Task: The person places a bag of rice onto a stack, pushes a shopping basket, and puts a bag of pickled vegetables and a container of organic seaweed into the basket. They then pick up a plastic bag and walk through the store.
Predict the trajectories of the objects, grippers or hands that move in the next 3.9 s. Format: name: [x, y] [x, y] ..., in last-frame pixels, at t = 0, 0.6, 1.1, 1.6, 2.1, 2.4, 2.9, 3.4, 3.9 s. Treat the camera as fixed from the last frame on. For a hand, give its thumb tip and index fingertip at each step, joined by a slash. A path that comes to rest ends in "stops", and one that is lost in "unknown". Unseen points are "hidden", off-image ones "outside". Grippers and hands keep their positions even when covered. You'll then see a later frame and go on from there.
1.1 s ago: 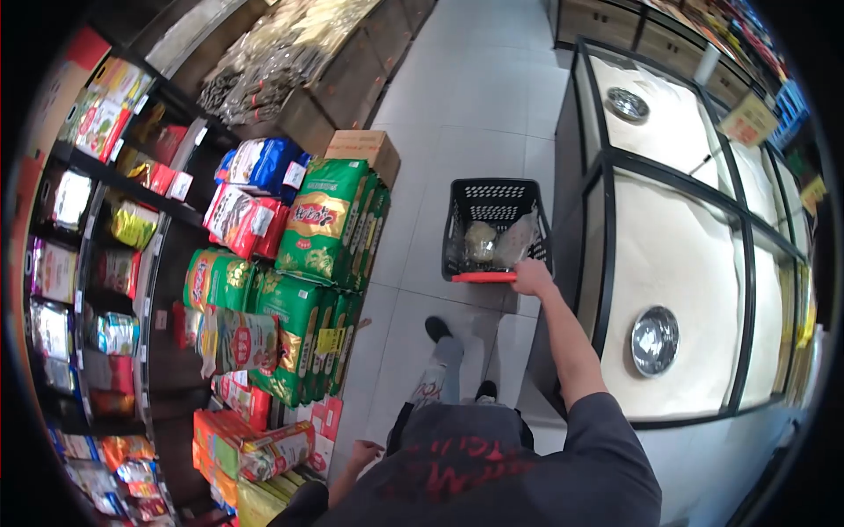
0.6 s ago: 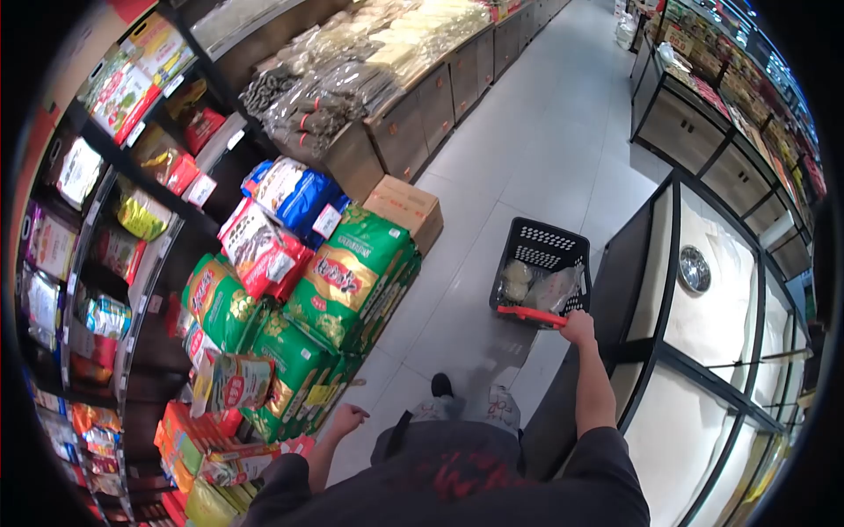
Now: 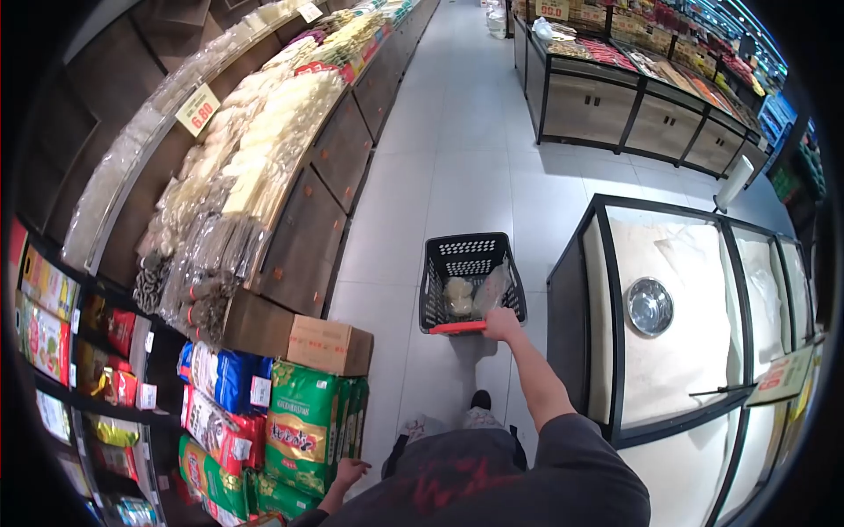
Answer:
black shopping basket with red handle: [471, 282] [471, 214] [466, 192] [455, 181] stops
empty clear plastic bag: hidden hidden [387, 126] [531, 106] [589, 121] [595, 120] [565, 84] [548, 56] [541, 42]
left hand: [364, 468]/[370, 468] [357, 335]/[364, 337] [412, 121]/[418, 120] [546, 120]/[551, 121] [594, 133]/[605, 136] [593, 122]/[603, 124] [554, 79]/[554, 81] [540, 55]/[540, 53] [530, 40]/[530, 38]
right hand: [487, 330]/[492, 325] [472, 208]/[475, 206] [468, 180]/[466, 162] [548, 143]/[554, 136] [601, 137]/[598, 139] [608, 137]/[608, 136] [581, 89]/[580, 88] [558, 55]/[556, 55] [555, 28]/[556, 26]

